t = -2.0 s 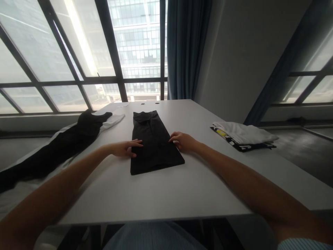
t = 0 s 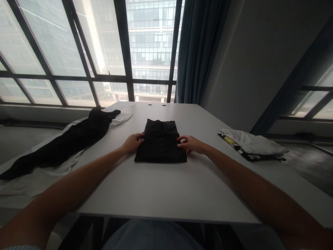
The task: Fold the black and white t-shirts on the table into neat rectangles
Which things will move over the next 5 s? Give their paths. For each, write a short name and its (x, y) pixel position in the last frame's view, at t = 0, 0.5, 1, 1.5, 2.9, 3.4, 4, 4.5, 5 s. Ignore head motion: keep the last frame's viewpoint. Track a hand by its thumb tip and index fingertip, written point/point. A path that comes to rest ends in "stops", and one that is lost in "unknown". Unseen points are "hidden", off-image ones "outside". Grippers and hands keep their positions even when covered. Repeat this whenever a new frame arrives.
plain black t-shirt: (161, 142) (161, 142) (161, 135) (161, 133) (162, 135) (162, 135) (161, 136) (161, 145) (164, 148)
left hand: (144, 139)/(145, 135) (144, 145)/(144, 142) (149, 146)/(147, 139) (149, 146)/(147, 143) (157, 157)/(162, 148) (149, 149)/(153, 143) (149, 150)/(153, 152) (157, 152)/(154, 143) (160, 157)/(161, 146)
right hand: (176, 146)/(176, 142) (179, 155)/(176, 147) (182, 146)/(180, 142) (181, 142)/(179, 140) (164, 155)/(161, 145) (176, 144)/(176, 140) (176, 141)/(176, 140) (167, 147)/(166, 140) (166, 150)/(164, 142)

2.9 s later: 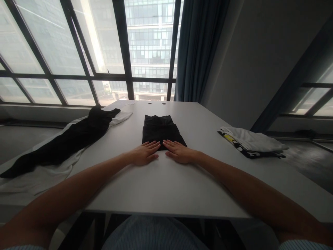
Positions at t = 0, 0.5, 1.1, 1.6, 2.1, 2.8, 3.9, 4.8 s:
plain black t-shirt: (162, 133) (162, 132) (161, 133) (161, 143) (164, 146) (164, 144) (160, 141) (159, 140)
left hand: (157, 155)/(162, 145) (150, 146)/(153, 141) (149, 148)/(153, 150) (157, 149)/(154, 140) (160, 155)/(161, 143) (143, 149)/(145, 146) (146, 135)/(145, 139) (147, 141)/(141, 132)
right hand: (164, 152)/(161, 143) (176, 141)/(176, 138) (176, 139)/(176, 138) (167, 145)/(166, 138) (166, 147)/(164, 139) (187, 143)/(178, 141) (176, 137)/(175, 135) (177, 140)/(174, 134)

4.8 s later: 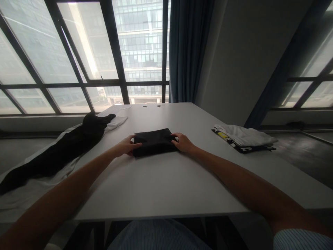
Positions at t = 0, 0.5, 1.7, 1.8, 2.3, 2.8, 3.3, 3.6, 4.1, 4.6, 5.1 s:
plain black t-shirt: (155, 142) (153, 143) (157, 143) (158, 145) (159, 145) (160, 154) (161, 157) (158, 159) (159, 149) (155, 140) (170, 130)
left hand: (143, 145)/(136, 136) (141, 149)/(140, 146) (148, 147)/(149, 147) (150, 150)/(151, 149) (152, 162)/(155, 152) (160, 156)/(157, 145) (153, 148)/(149, 144) (155, 152)/(153, 142) (164, 170)/(169, 153) (153, 154)/(148, 141) (153, 151)/(149, 141)
right hand: (172, 141)/(170, 136) (172, 140)/(169, 137) (174, 139)/(171, 135) (175, 137)/(173, 133) (166, 147)/(163, 141) (160, 148)/(160, 141) (163, 148)/(163, 139) (160, 151)/(159, 142) (164, 143)/(165, 137) (167, 145)/(166, 138) (174, 137)/(173, 133)

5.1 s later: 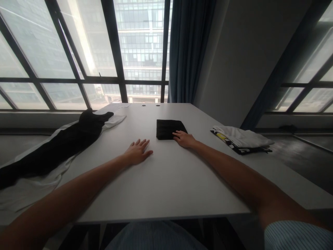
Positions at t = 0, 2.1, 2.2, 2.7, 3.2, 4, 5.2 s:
plain black t-shirt: (170, 129) (211, 120) stops
black t-shirt with pink lettering: (61, 146) (131, 139) (132, 139) (139, 143) (137, 129) (137, 142) (150, 153)
left hand: (152, 150)/(148, 140) (151, 154)/(155, 151) (151, 154)/(155, 151) (131, 147)/(130, 139) (119, 129)/(120, 126) (99, 152)/(108, 146) (105, 130)/(99, 131)
right hand: (174, 136)/(172, 133) (172, 135)/(170, 127) (170, 136)/(167, 127) (156, 140)/(151, 132) (174, 114)/(177, 115) (187, 130)/(185, 128) (189, 118)/(191, 117)

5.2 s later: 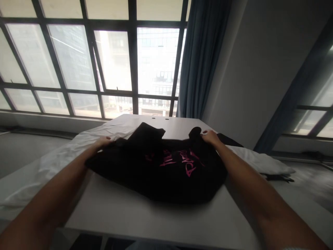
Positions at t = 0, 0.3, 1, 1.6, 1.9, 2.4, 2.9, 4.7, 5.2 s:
black t-shirt with pink lettering: (161, 167) (162, 173) (159, 173) (159, 164) (162, 149) (161, 143) (163, 144) (166, 149) (165, 150)
left hand: (119, 139)/(113, 140) (119, 153)/(122, 145) (137, 136)/(133, 135) (135, 118)/(131, 116) (132, 115)/(126, 110) (136, 141)/(133, 141) (128, 148)/(126, 146) (120, 158)/(117, 156) (115, 165)/(113, 165)
right hand: (199, 135)/(201, 134) (200, 157)/(203, 153) (199, 147)/(193, 139) (198, 133)/(199, 132) (188, 123)/(193, 118) (184, 145)/(185, 144) (210, 165)/(203, 156) unknown

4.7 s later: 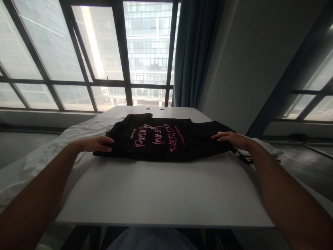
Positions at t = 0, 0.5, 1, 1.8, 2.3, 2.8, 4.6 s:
left hand: (112, 151)/(110, 149) (106, 158)/(104, 158) (114, 127)/(110, 126) (108, 139)/(106, 134) (107, 138)/(104, 132) (108, 144)/(104, 138) (125, 122)/(125, 121)

